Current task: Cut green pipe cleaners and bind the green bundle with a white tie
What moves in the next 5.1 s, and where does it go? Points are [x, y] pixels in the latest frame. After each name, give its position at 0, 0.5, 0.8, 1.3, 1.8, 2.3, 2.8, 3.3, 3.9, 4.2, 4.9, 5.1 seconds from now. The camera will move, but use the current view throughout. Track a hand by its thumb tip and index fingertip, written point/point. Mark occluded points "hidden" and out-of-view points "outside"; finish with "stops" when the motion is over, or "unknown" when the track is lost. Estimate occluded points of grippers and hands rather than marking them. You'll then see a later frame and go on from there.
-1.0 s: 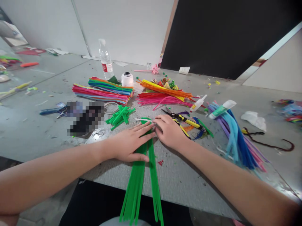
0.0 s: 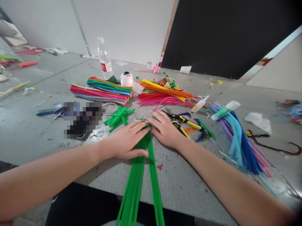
bundle of long green pipe cleaners with white tie: [142, 167] [142, 166] [142, 165] [143, 162] [143, 162] [144, 162] [143, 165] [141, 165] [144, 152] [144, 158] [139, 165] [138, 164]
short green pipe cleaner piece: hidden hidden hidden hidden hidden hidden hidden hidden hidden [128, 121] [138, 139] [135, 139]
left hand: [148, 157]/[152, 130] [148, 146]/[145, 124] [148, 146]/[145, 125] [136, 135]/[146, 126] [138, 135]/[146, 125] [136, 143]/[146, 129] [122, 120]/[118, 114] [120, 116]/[117, 120] [115, 108]/[119, 107] [129, 122]/[129, 126] [131, 141]/[133, 144] [136, 156]/[139, 147]
right hand: [153, 127]/[145, 118] [152, 128]/[144, 121] [152, 128]/[146, 122] [152, 128]/[145, 121] [150, 126]/[149, 124] [150, 131]/[143, 127] [141, 152]/[137, 130] [142, 146]/[143, 144] [135, 205]/[135, 199] [124, 208]/[132, 212] [132, 178]/[138, 180] [135, 178]/[131, 176]

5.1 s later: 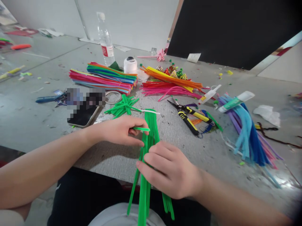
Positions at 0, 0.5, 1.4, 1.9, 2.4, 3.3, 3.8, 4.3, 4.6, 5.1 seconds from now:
short green pipe cleaner piece: [142, 129] [143, 138] [146, 136] [146, 137] [147, 138] [146, 143] [145, 140] [145, 141] [146, 139] [146, 134]
left hand: [143, 145]/[145, 137] [142, 141]/[144, 142] [146, 140]/[142, 134] [145, 141]/[145, 135] [142, 146]/[145, 143] [140, 141]/[147, 142] [144, 143]/[146, 139] [142, 141]/[146, 139] [143, 141]/[144, 136] [142, 141]/[142, 133]
right hand: [144, 166]/[140, 165] [145, 162]/[148, 168] [147, 186]/[146, 183] [146, 206]/[146, 199] [137, 191]/[148, 191] [148, 187]/[152, 188] [146, 177]/[152, 182] [148, 169]/[152, 172] [150, 167]/[150, 167] [155, 150]/[159, 157]

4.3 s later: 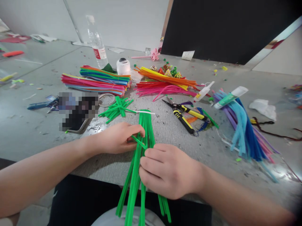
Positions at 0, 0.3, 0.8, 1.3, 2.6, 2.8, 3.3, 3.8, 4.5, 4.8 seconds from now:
short green pipe cleaner piece: [140, 142] [140, 141] [140, 135] [143, 135] stops
left hand: [137, 143]/[140, 140] [137, 142]/[138, 137] [136, 143]/[135, 134] [142, 142]/[135, 135] [145, 141]/[136, 135] [146, 142]/[136, 135] [145, 141]/[137, 134] [144, 142]/[136, 135] [141, 141]/[136, 136] [137, 142]/[137, 135]
right hand: [140, 172]/[146, 174] [142, 169]/[144, 169] [148, 151]/[153, 158] [140, 157]/[151, 162] [150, 177]/[150, 176] [148, 211]/[151, 192] [146, 216]/[158, 222] [146, 217]/[153, 216] [154, 214]/[161, 217] [146, 206]/[146, 202]

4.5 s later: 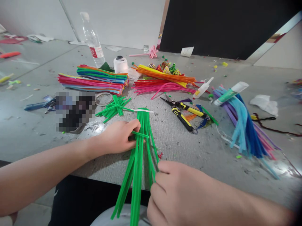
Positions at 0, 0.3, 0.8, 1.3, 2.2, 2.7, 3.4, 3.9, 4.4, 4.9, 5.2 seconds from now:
bundle of long green pipe cleaners with white tie: [140, 158] [141, 159] [143, 160] [143, 160] [143, 160] [144, 159] [144, 159] [146, 159] [144, 157] stops
short green pipe cleaner piece: [141, 135] [143, 135] [144, 134] [144, 134] [144, 134] [142, 133] [141, 134] [139, 146] [141, 136] [141, 134] [142, 129]
left hand: [139, 140]/[134, 134] [135, 141]/[135, 134] [142, 139]/[136, 133] [142, 140]/[136, 133] [138, 139]/[137, 132] [142, 141]/[136, 131] [141, 150]/[134, 135] [129, 153]/[132, 154] [131, 143]/[141, 140] [133, 136]/[131, 138] [135, 128]/[133, 131]
right hand: [151, 213]/[159, 216] [143, 205]/[143, 201] [163, 190]/[172, 164] [157, 140]/[159, 144] [150, 144]/[150, 134] [151, 142]/[154, 134] [139, 134]/[142, 129] [137, 137]/[143, 125] [152, 138]/[147, 130] [150, 136]/[151, 140] [150, 129]/[151, 132]

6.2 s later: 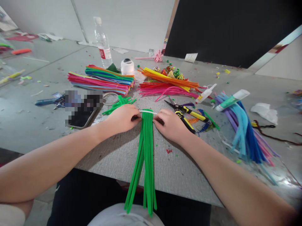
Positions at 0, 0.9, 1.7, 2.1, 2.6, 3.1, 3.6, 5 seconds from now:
left hand: [140, 119]/[139, 120] [140, 119]/[140, 119] [140, 119]/[138, 121] [141, 126]/[141, 128] [137, 123]/[137, 124] [139, 126]/[146, 115] [139, 126]/[146, 116] [135, 125]/[140, 122]
right hand: [154, 121]/[154, 123] [154, 121]/[155, 123] [153, 123]/[154, 124] [154, 129]/[156, 131] [152, 127]/[155, 129] [152, 125]/[149, 117] [148, 128]/[147, 115] [140, 117]/[144, 100]

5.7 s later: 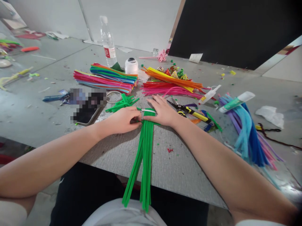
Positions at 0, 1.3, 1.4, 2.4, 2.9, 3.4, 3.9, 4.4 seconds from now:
left hand: [139, 123]/[139, 123] [139, 122]/[138, 123] [139, 122]/[138, 123] [140, 121]/[139, 122] [142, 116]/[140, 117] stops
right hand: [142, 119]/[147, 100] [156, 126]/[157, 126] [155, 126]/[157, 128] [153, 123]/[155, 125] [154, 118]/[156, 119] [153, 120]/[155, 120] [156, 111]/[148, 106] [154, 111]/[145, 111]

